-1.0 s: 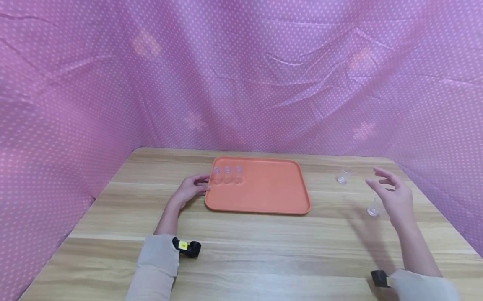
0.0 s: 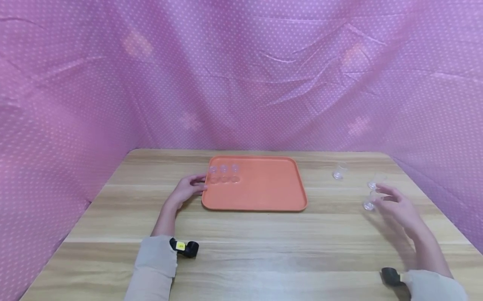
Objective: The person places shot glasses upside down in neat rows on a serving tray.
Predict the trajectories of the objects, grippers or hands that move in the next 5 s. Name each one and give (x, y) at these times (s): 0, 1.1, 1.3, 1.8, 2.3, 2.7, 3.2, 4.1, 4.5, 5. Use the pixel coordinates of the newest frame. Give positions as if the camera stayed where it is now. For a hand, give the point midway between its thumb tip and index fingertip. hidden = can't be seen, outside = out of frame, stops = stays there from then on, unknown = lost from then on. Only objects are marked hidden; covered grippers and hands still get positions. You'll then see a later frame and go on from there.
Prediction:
clear shot glass: (371, 201) (371, 201) (371, 201) (371, 202) (369, 200) (365, 197) (357, 192) (326, 176) (310, 172) (288, 168)
right hand: (371, 192) (364, 203) (365, 203) (365, 203) (362, 202) (356, 199) (350, 194) (318, 179) (303, 175) (282, 173)

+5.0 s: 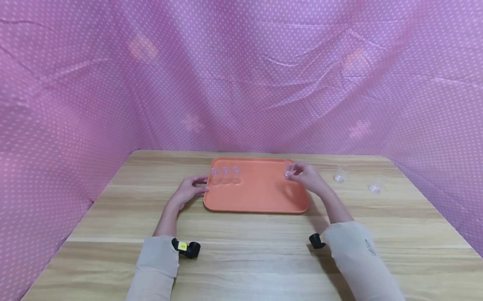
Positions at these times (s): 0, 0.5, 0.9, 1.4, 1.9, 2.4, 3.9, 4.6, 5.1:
clear shot glass: (289, 171) (271, 170) (265, 167) (257, 167) (255, 169) (251, 172) (247, 176) stops
right hand: (283, 175) (266, 173) (260, 171) (256, 171) (255, 169) (248, 165) (243, 167) (270, 159) (304, 156)

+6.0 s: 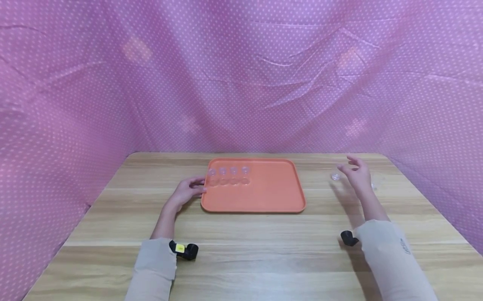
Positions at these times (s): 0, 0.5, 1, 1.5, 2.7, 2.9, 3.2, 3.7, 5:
clear shot glass: (337, 173) (337, 173) (337, 173) (337, 172) (332, 172) (330, 171) (324, 167) (311, 162) (280, 160)
right hand: (340, 160) (338, 166) (334, 172) (332, 175) (327, 175) (324, 173) (318, 169) (305, 165) (276, 166)

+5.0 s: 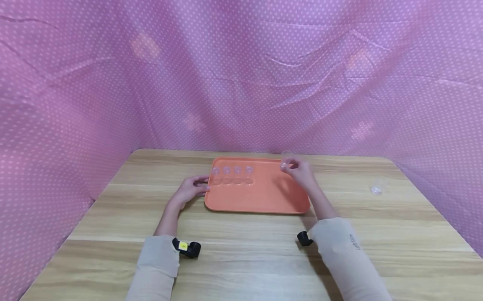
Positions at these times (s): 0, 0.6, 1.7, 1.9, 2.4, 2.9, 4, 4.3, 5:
clear shot glass: (285, 161) (278, 166) (269, 171) (266, 173) (262, 175) stops
right hand: (280, 167) (274, 169) (267, 165) (264, 166) (256, 169) (254, 169) (280, 159) (307, 155) (359, 160)

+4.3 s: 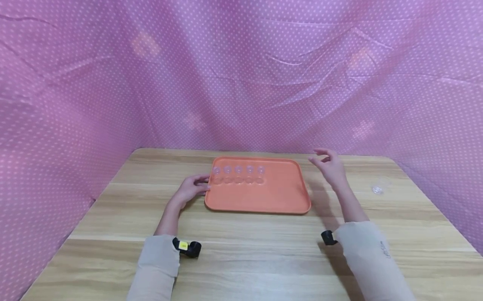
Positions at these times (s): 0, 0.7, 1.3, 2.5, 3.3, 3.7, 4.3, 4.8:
clear shot glass: (379, 186) (379, 186) (379, 186) (378, 187) (376, 184) (373, 182) (359, 173) (344, 170)
right hand: (307, 154) (360, 160) (383, 172) (372, 188) (368, 186) (366, 184) (352, 175) (337, 171)

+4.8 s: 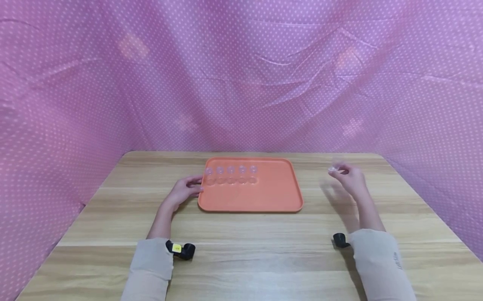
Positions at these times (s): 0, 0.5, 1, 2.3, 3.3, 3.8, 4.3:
clear shot glass: (334, 167) (319, 167) (307, 168) (284, 164) (274, 166) (266, 174) (264, 175)
right hand: (328, 168) (313, 170) (301, 172) (281, 168) (271, 161) (261, 167) (259, 169)

